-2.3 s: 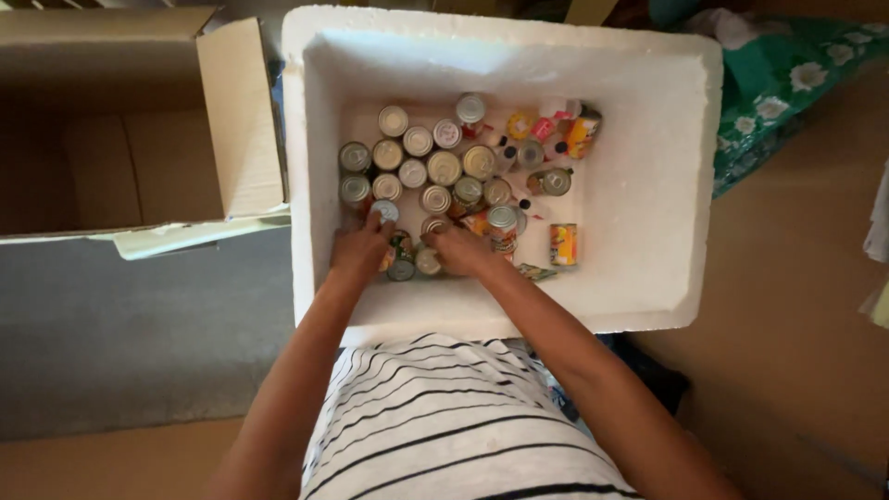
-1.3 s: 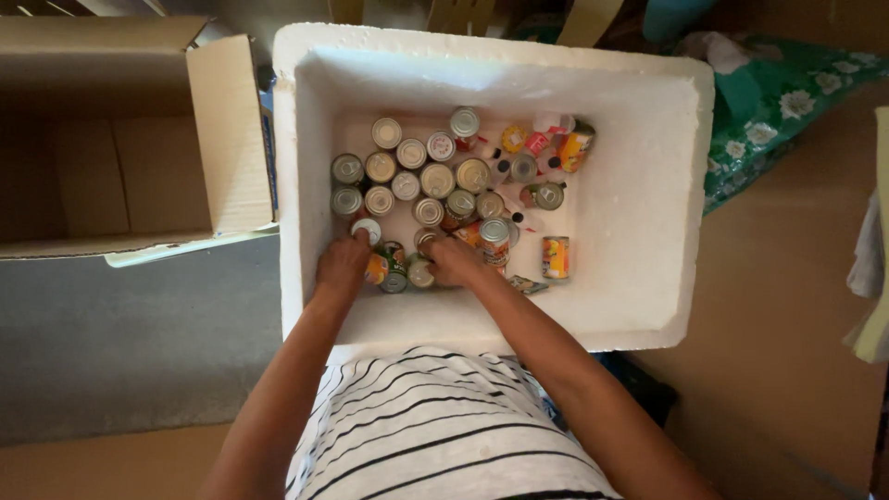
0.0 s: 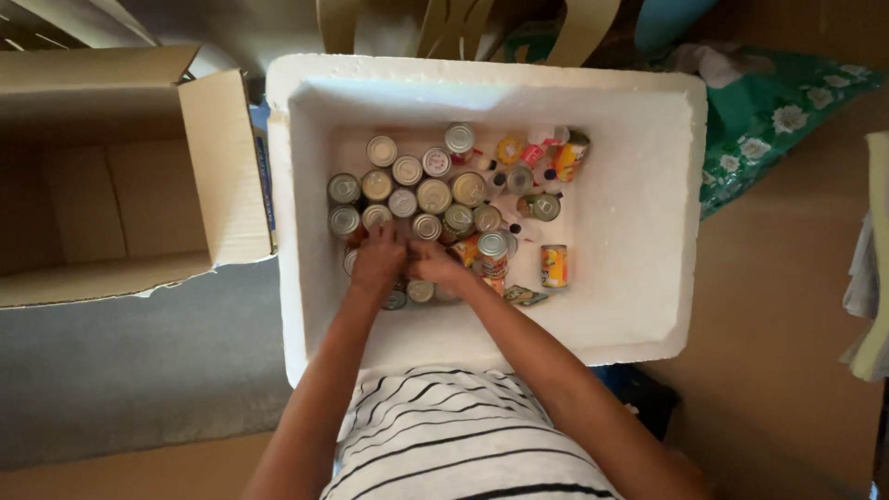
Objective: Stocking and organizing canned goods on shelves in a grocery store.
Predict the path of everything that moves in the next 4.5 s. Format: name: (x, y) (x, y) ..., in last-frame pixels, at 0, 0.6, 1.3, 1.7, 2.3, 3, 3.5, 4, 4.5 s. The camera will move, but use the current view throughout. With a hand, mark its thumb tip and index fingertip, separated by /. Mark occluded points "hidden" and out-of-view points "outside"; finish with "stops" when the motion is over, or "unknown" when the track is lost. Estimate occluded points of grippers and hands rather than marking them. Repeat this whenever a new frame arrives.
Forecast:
left hand: (393, 251)/(391, 242) (396, 260)/(395, 240) (392, 250)/(398, 224) stops
right hand: (402, 267)/(391, 255) (405, 267)/(394, 245) (458, 149)/(476, 128) (452, 149)/(469, 127) (460, 194)/(473, 163) (463, 201)/(477, 167) (486, 204)/(492, 189) (467, 186)/(476, 157) (465, 148)/(485, 130)

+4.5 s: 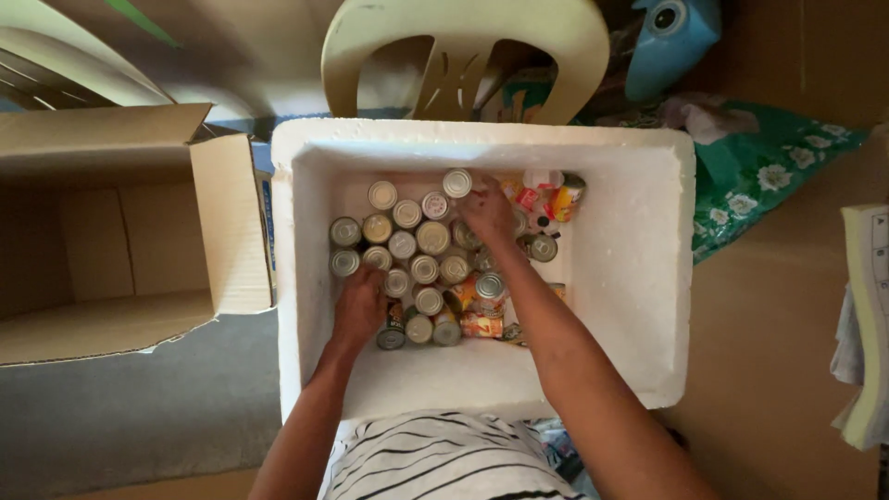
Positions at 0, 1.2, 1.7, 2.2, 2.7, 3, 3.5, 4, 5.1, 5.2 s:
red Lucky 7 can with gold pull-tab lid: (432, 237) (432, 237) (432, 237) (432, 237) (432, 237) (432, 237) (426, 250) (405, 274) (415, 303) (415, 305)
left hand: (378, 293)/(386, 275) (373, 298)/(379, 280) (376, 292)/(382, 273) (376, 292)/(383, 274) (376, 292)/(383, 272) (379, 291)/(382, 272) (391, 292)/(391, 263) (402, 297)/(385, 242) (398, 273)/(419, 299) (399, 275)/(420, 297)
right hand: (459, 198)/(478, 180) (473, 208)/(475, 207) (487, 213)/(489, 203) (467, 211)/(473, 209) (432, 261)/(439, 222) (435, 258)/(427, 216) (424, 271)/(421, 226) (405, 299)/(401, 254) (422, 255)/(429, 281) (421, 256)/(432, 283)

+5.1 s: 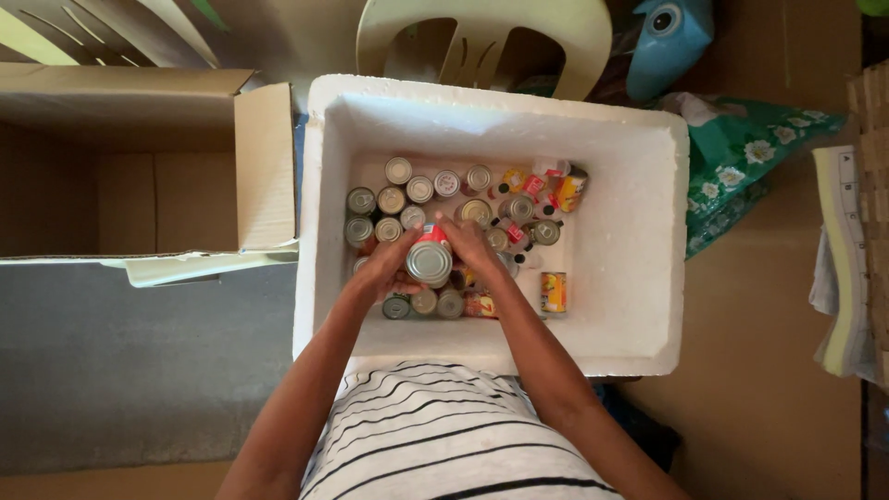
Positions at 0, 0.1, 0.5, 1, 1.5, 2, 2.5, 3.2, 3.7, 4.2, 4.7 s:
red Lucky 7 can with gold pull-tab lid: (429, 257) (429, 259) (427, 260) (432, 263) (437, 270) (447, 272) (447, 277) (443, 266) (433, 261) (429, 232) (431, 224)
left hand: (416, 224)/(433, 256) (417, 227)/(433, 254) (416, 231)/(436, 263) (413, 233)/(438, 272) (419, 240)/(444, 281) (425, 250)/(462, 288) (425, 254)/(459, 282) (444, 298)/(436, 244) (431, 286)/(430, 229) (426, 270)/(416, 202) (427, 252)/(408, 194)
right hand: (439, 214)/(443, 243) (437, 215)/(446, 245) (441, 218)/(461, 243) (442, 219)/(462, 246) (439, 227)/(457, 249) (436, 230)/(451, 254) (434, 230)/(454, 251) (460, 211)/(451, 226) (447, 249)/(430, 233) (451, 268)/(434, 205) (449, 247)/(440, 201)

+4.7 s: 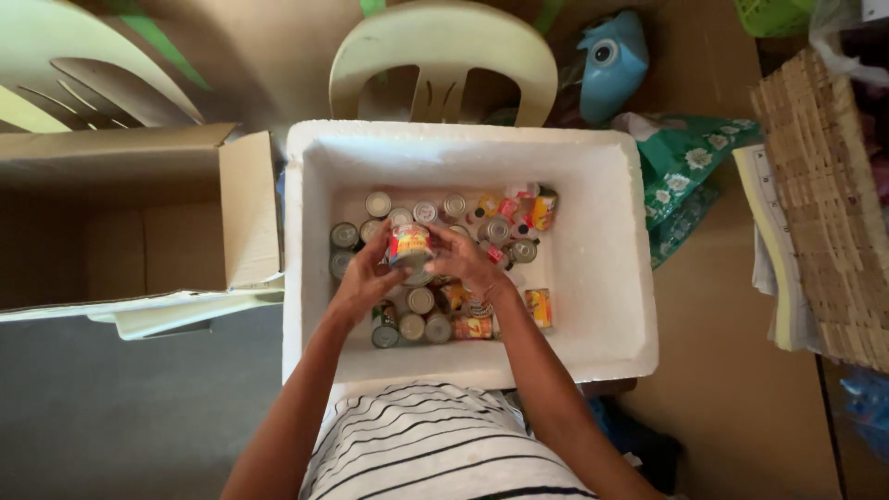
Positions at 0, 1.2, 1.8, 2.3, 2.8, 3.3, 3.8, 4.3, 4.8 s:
red Lucky 7 can with gold pull-tab lid: (410, 247) (379, 142) outside hidden hidden hidden hidden hidden hidden
left hand: (408, 274)/(386, 222) (374, 190)/(325, 103) (230, 11)/outside unknown
right hand: (428, 267)/(417, 226) (391, 185)/(400, 119) (275, 4)/outside unknown

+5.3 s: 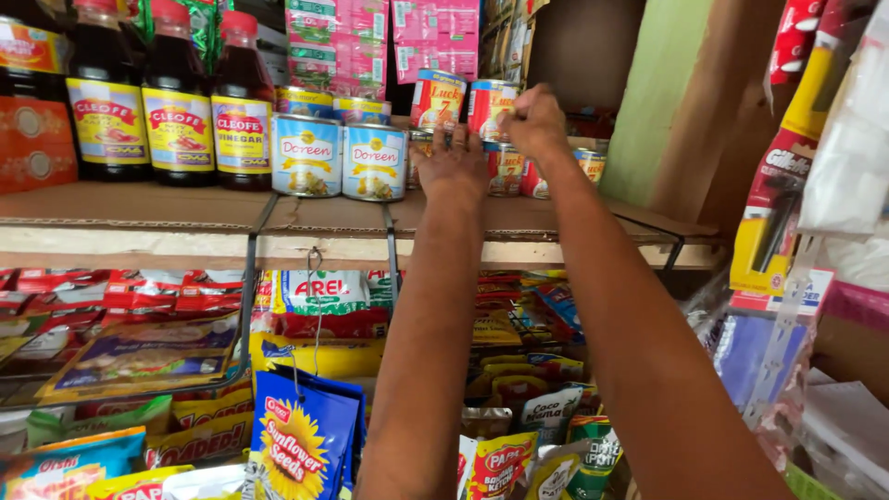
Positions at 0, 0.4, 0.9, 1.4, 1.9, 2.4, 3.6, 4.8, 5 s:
left hand: (475, 156)/(471, 130) (471, 153)/(467, 133) (481, 150)/(472, 134) (485, 148)/(476, 133) (487, 144)/(484, 122) (527, 139)/(539, 78) outside outside outside
right hand: (502, 115)/(522, 104) (501, 137)/(511, 117) (502, 140)/(496, 121) (492, 151)/(492, 131) (499, 145)/(495, 139) (543, 123)/(543, 75) outside outside outside

